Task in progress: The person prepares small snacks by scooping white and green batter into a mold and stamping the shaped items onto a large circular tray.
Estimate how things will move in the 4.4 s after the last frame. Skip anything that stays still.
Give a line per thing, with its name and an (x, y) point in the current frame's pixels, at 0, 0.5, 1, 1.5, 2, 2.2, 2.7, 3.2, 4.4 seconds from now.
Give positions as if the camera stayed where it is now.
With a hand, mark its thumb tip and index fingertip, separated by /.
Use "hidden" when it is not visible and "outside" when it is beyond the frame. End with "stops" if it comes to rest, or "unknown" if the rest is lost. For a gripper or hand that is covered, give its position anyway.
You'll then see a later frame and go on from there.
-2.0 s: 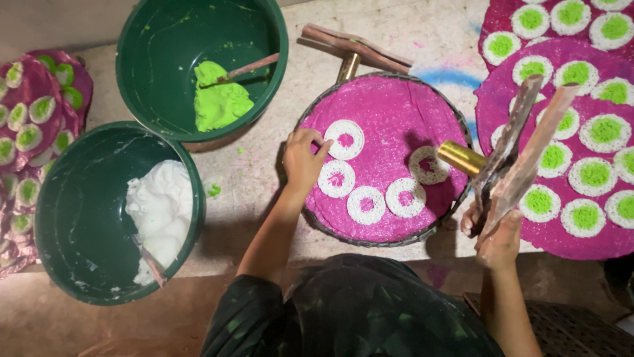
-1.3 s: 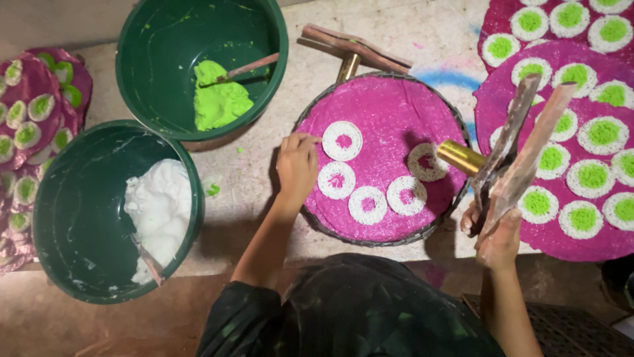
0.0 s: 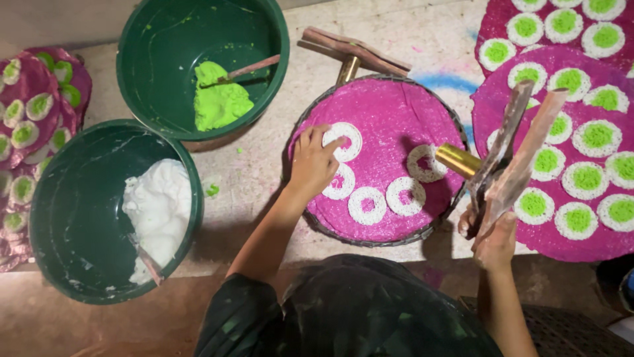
wooden dough press with brass barrel: (496, 171) (491, 171) (499, 168) (389, 269) (306, 336) (223, 301) (31, 247) outside (1, 268)
thin pale plastic ring: (342, 142) (339, 143) (371, 142) (364, 150) stops
wooden spatula coated in white batter: (146, 259) (146, 259) (146, 259) (146, 259) (146, 259) (146, 259) (146, 259) (146, 259) (159, 213)
left hand: (331, 160)/(343, 144) (351, 163)/(326, 116) (376, 168)/(364, 115) (397, 287)/(403, 267) (286, 332)/(290, 319) (203, 284)/(213, 272) (95, 261)/(94, 236) (41, 243)/outside (15, 254)/outside
right hand: (517, 218)/(476, 205) (515, 216)/(477, 201) (519, 216)/(481, 198) (444, 310)/(457, 255) outside/(368, 324) (275, 340)/(301, 303) (17, 225)/outside (12, 224)/outside (162, 227)/(149, 232)

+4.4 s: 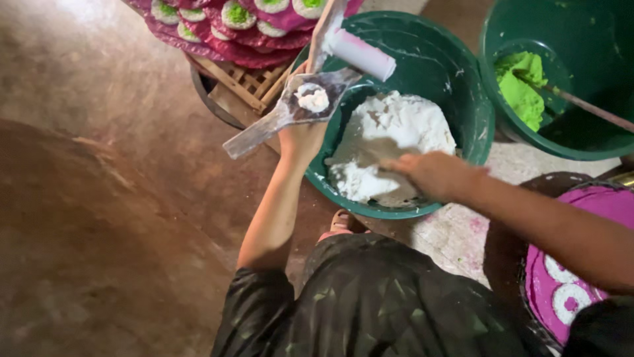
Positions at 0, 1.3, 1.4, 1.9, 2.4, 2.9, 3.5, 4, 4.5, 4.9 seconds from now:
wooden dough press with brass barrel: (312, 94) (300, 83) (294, 76) (306, 80) (330, 87) (371, 115) (339, 91) (356, 85) (376, 111) (365, 128)
wooden spatula coated in white batter: (421, 167) (418, 153) (420, 146) (414, 165) (471, 178) (498, 128) (479, 129) (448, 137) (501, 133) (534, 158)
left hand: (336, 96)/(318, 67) (324, 94)/(313, 76) (317, 90)/(304, 74) (326, 89)/(307, 60) (342, 95)/(328, 60) (385, 128)/(377, 94) (364, 104)/(364, 81) (372, 95)/(359, 58) (380, 110)/(381, 84) (379, 139)/(374, 114)
right hand: (418, 183)/(387, 168) (381, 154)/(376, 153) (415, 156)/(400, 149) (400, 171)/(378, 161) (470, 194)/(444, 167) (450, 145)/(443, 136) (500, 153)/(475, 128) (446, 151)/(437, 127) (466, 134)/(453, 124) (463, 162)/(458, 156)

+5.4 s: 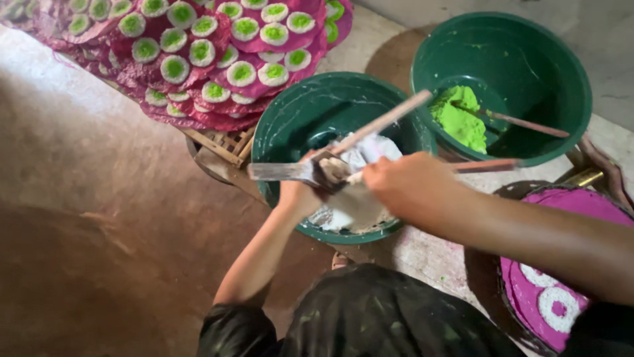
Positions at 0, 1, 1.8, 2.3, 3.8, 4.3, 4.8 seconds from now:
wooden dough press with brass barrel: (329, 169) (300, 132) (397, 162) (394, 252) outside outside outside
thin pale plastic ring: (595, 275) (595, 275) (595, 275) (595, 275) outside (626, 291) (604, 286)
wooden spatula coated in white batter: (436, 170) (374, 196) hidden hidden (349, 201) stops
left hand: (337, 173)/(336, 155) (313, 141)/(299, 118) (378, 205)/(393, 178) (393, 265)/(403, 211) (631, 251)/(628, 243) (589, 296)/(595, 292) (562, 286)/(584, 283)
right hand: (385, 186)/(383, 181) (377, 199)/(361, 184) (486, 139)/(498, 79) (424, 287)/(431, 265) outside outside outside

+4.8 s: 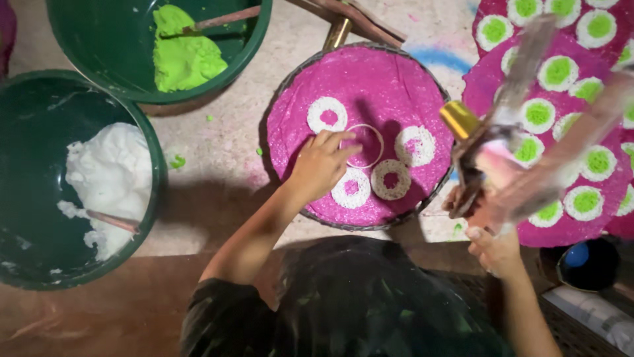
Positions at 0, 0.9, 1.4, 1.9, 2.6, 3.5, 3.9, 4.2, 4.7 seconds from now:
wooden dough press with brass barrel: (500, 154) (378, 144) (360, 143) (354, 124) (498, 142) (507, 157) (420, 113) (390, 98) (395, 88)
thin pale plastic ring: (362, 146) hidden hidden (344, 158) (349, 156) (382, 117) stops
left hand: (344, 162)/(358, 147) (297, 91)/(308, 78) (281, 85)/(293, 89) (276, 68)/(294, 71) (357, 180)/(345, 119) (400, 121)/(381, 72) (336, 39)/(367, 42) (315, 51)/(329, 51) (330, 38)/(339, 43)
right hand: (466, 220)/(473, 177) (429, 153)/(430, 168) (394, 151)/(409, 194) (388, 145)/(398, 159) (542, 179)/(484, 178) (534, 179)/(491, 179) (457, 122)/(453, 166) (423, 106)/(434, 151) (426, 96)/(434, 120)

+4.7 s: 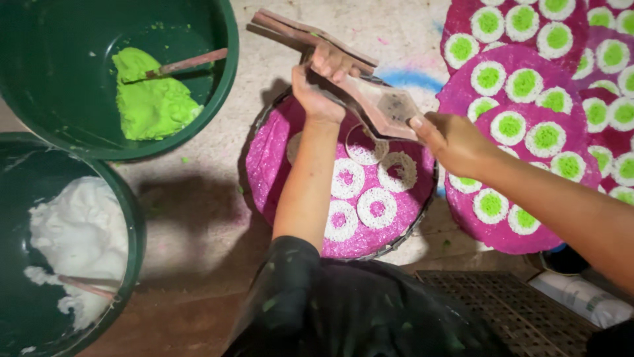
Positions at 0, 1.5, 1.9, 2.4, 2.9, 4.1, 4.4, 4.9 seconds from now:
wooden dough press with brass barrel: (381, 111) (556, 166) (554, 164) (548, 165) (538, 157) (326, 92) (343, 78) (345, 93)
thin pale plastic ring: (367, 145) (387, 137) (386, 135) (384, 131) (349, 92) (328, 109) (328, 109) (333, 100)
left hand: (308, 64)/(318, 67) (382, 153)/(394, 143) (378, 154)/(392, 138) (381, 156)/(379, 98) (356, 122)/(337, 65) (220, 48)/(250, 63) (249, 44)/(273, 58) (249, 52)/(273, 62)
right hand: (414, 120)/(422, 138) (599, 209)/(539, 183) (593, 209)/(534, 180) (587, 212)/(526, 181) (567, 199)/(514, 174) (358, 85)/(372, 106) (377, 76)/(393, 96) (374, 86)/(388, 108)

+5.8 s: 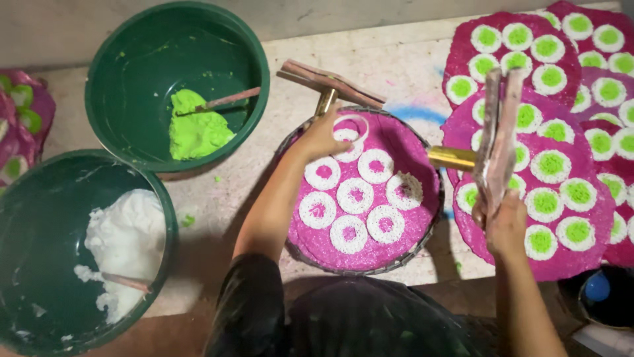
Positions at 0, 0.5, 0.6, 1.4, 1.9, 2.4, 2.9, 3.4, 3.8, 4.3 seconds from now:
wooden dough press with brass barrel: (487, 161) (497, 198) (449, 208) outside outside outside outside outside (9, 288) outside
thin pale plastic ring: (350, 130) (367, 125) stops
wooden spatula coated in white batter: (125, 282) (125, 282) (125, 282) (125, 282) (125, 282) (106, 238) (113, 254) (104, 250) (14, 222) outside
left hand: (353, 150)/(340, 102) (419, 189)/(438, 121) (432, 235)/(455, 191) (204, 342)/(217, 326) outside/(14, 302) outside outside outside (29, 286)/outside outside
right hand: (518, 189)/(481, 203) (517, 240)/(499, 238) (485, 259)/(487, 248) outside/(273, 352) outside (118, 241)/(108, 242) (114, 267)/(110, 269) (111, 258)/(106, 259) (33, 241)/(17, 244) (33, 257)/outside

